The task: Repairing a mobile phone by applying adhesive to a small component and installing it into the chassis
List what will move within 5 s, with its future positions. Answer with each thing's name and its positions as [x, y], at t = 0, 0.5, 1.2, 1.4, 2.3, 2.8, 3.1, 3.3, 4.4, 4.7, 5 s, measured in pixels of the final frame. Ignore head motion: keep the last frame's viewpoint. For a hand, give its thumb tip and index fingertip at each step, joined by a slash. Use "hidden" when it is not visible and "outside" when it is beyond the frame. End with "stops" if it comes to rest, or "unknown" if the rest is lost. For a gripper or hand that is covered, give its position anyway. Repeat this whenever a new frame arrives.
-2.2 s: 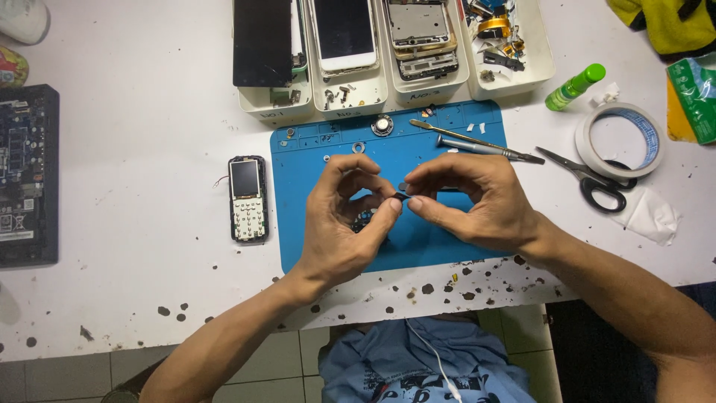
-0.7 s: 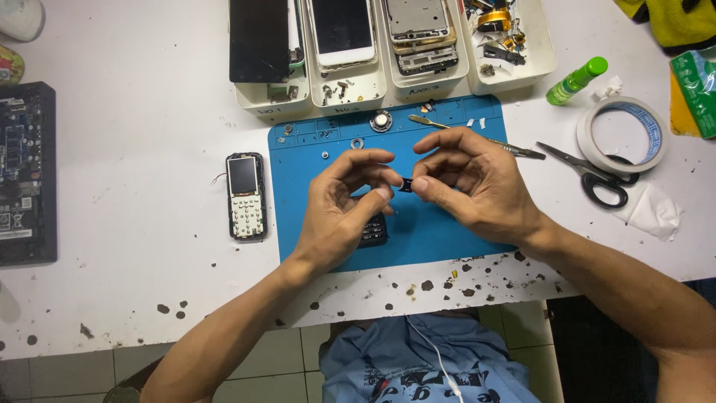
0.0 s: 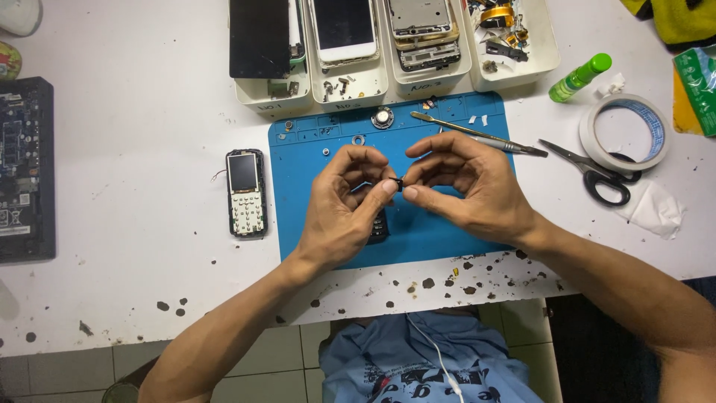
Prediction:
small black plastic component: [398, 184] [408, 188] [405, 186] [407, 187] [410, 187] [411, 192] hidden hidden [430, 162] stops
left hand: [392, 182]/[385, 162] [405, 189]/[386, 172] [399, 188]/[384, 167] [399, 190]/[382, 168] [405, 190]/[385, 170] [401, 189]/[395, 169] [396, 181]/[384, 164] [398, 185]/[388, 168] [406, 196]/[415, 193] [400, 184]/[414, 182] [400, 186]/[412, 182]
right hand: [409, 195]/[409, 150] [411, 196]/[413, 154] [412, 193]/[415, 165] [414, 193]/[422, 163] [419, 193]/[445, 159] [414, 195]/[439, 148] [412, 193]/[418, 159] [412, 189]/[416, 160] outside outside outside

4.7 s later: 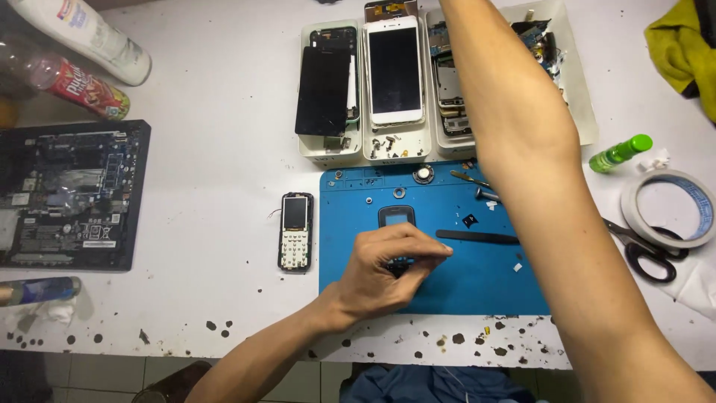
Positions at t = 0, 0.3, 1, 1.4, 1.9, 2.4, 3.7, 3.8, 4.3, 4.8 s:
tiny translucent adhesive piece: hidden hidden hidden hidden [419, 234] [444, 256] [445, 255] [449, 251] [469, 231] [483, 226]
left hand: [440, 249]/[454, 251] [440, 251]/[451, 251] [434, 247]/[448, 248] [433, 248]/[448, 246] [420, 240]/[402, 217] [438, 255]/[430, 234] [428, 239]/[433, 235] [405, 221]/[416, 215] [371, 198]/[369, 186] [369, 197]/[366, 186]
right hand: [391, 9]/[405, 6] [392, 46]/[402, 43] [413, 117]/[417, 114] [383, 79]/[387, 77] [422, 237]/[414, 221] [455, 261]/[443, 252] [453, 255]/[447, 251] [470, 244]/[469, 244] [477, 222]/[467, 228] [482, 228]/[474, 228]

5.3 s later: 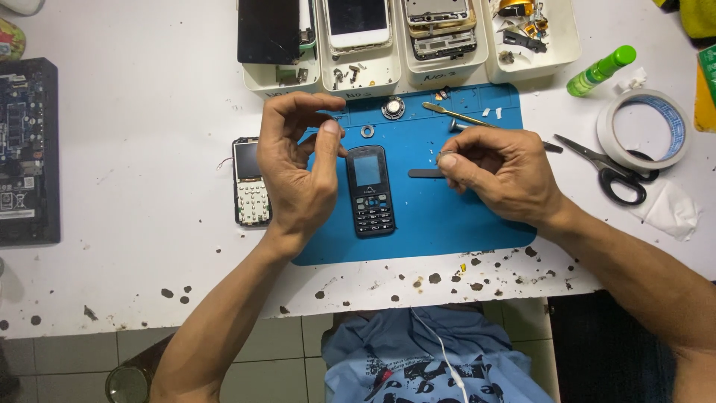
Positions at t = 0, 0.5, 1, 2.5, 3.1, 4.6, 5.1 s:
tiny translucent adhesive piece: [441, 160] [436, 163] [435, 163] [423, 173] [420, 176] [420, 176] [410, 185]
left hand: [328, 119]/[325, 101] [357, 142]/[360, 120] [345, 218]/[370, 207] [346, 221]/[371, 206] [349, 215]/[377, 208] [373, 153]/[387, 143] [401, 186]/[405, 162]
right hand: [445, 160]/[442, 162] [440, 170]/[435, 164] [440, 167]/[431, 161] [427, 177]/[417, 171] [425, 179]/[415, 174] [428, 178]/[413, 166] [417, 184]/[412, 179]

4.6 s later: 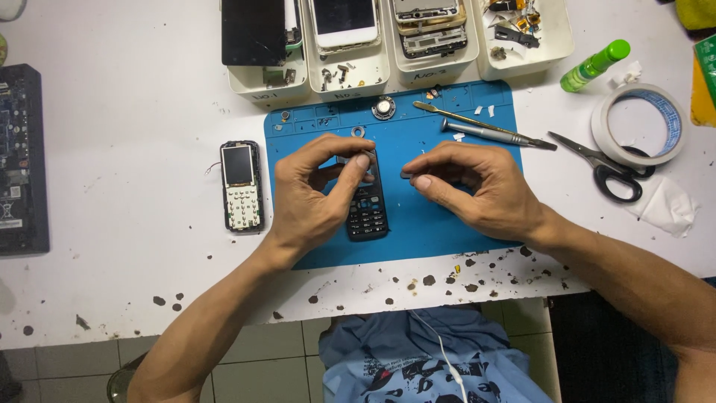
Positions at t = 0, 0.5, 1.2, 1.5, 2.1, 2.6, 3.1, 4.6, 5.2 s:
tiny translucent adhesive piece: [411, 178] [401, 188] [426, 171] [408, 179] [404, 189] [407, 193] [401, 197] hidden hidden
black tweezers: [452, 174] [452, 174] [452, 174] [452, 174] [452, 174] [452, 174] [452, 174] [454, 172] [589, 181]
left hand: [362, 155]/[376, 146] [392, 189]/[394, 165] [349, 146]/[358, 139] [393, 176]/[396, 160] [394, 190]/[395, 175] [402, 196]/[399, 182] [394, 199]/[391, 185] [332, 161]/[323, 130] [314, 253]/[267, 240]
right hand: [419, 180]/[404, 168] [408, 186]/[403, 181] [431, 164]/[428, 172] [418, 173]/[416, 180] [411, 186]/[407, 186] [413, 186]/[412, 195] [408, 197]/[407, 196] [470, 192]/[459, 164] [555, 206]/[549, 189]

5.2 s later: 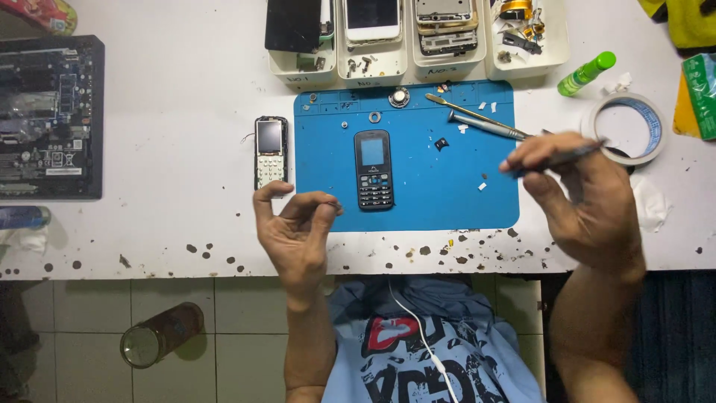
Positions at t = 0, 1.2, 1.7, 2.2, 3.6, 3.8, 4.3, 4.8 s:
tiny translucent adhesive piece: hidden [402, 237] [403, 220] [416, 211] [420, 220] [418, 220] [424, 211] hidden
black tweezers: [556, 159] [431, 237] [442, 228] [467, 214] [465, 233] [464, 235] [473, 227] [522, 205]
left hand: [330, 205]/[294, 190] [396, 237]/[378, 220] [399, 222]/[389, 207] [413, 213]/[395, 188] [413, 222]/[391, 198] [412, 218]/[388, 200] [422, 211]/[405, 191] [396, 192]/[406, 193]
right hand: [528, 179]/[525, 165] [408, 235]/[407, 235] [409, 225]/[408, 226] [423, 211]/[420, 216] [428, 225]/[428, 228] [426, 225]/[426, 229] [431, 215]/[426, 219] [530, 204]/[481, 210]

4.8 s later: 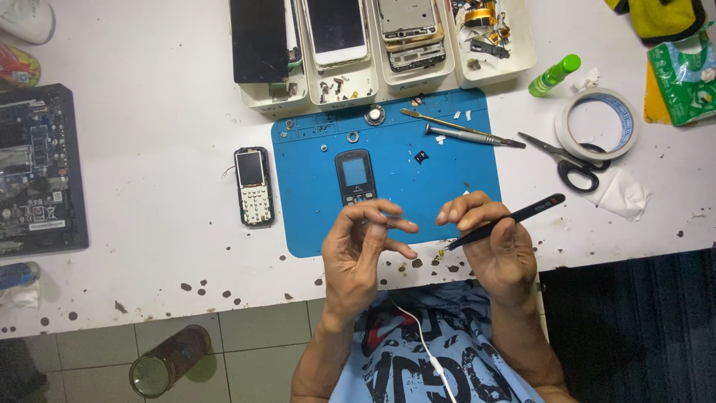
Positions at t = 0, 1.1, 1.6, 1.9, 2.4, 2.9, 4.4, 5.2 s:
tiny translucent adhesive piece: hidden [397, 223] [401, 227] [403, 228] [405, 225] [407, 225] [411, 233] [412, 235]
black tweezers: [503, 222] [510, 221] [498, 241] [494, 249] [494, 246] [494, 246] [499, 256] [507, 256]
left hand: [380, 221]/[390, 221] [397, 226]/[392, 220] [401, 232]/[392, 223] [396, 229]/[398, 222] [402, 230]/[372, 210] [403, 231]/[357, 210] [407, 237]/[363, 215] [412, 241]/[370, 221]
right hand: [511, 219]/[465, 228] [478, 227]/[474, 218] [451, 251]/[454, 237] [450, 259]/[451, 236] [452, 251]/[449, 230] [446, 248]/[447, 229] [449, 251]/[451, 239] [458, 251]/[454, 242]

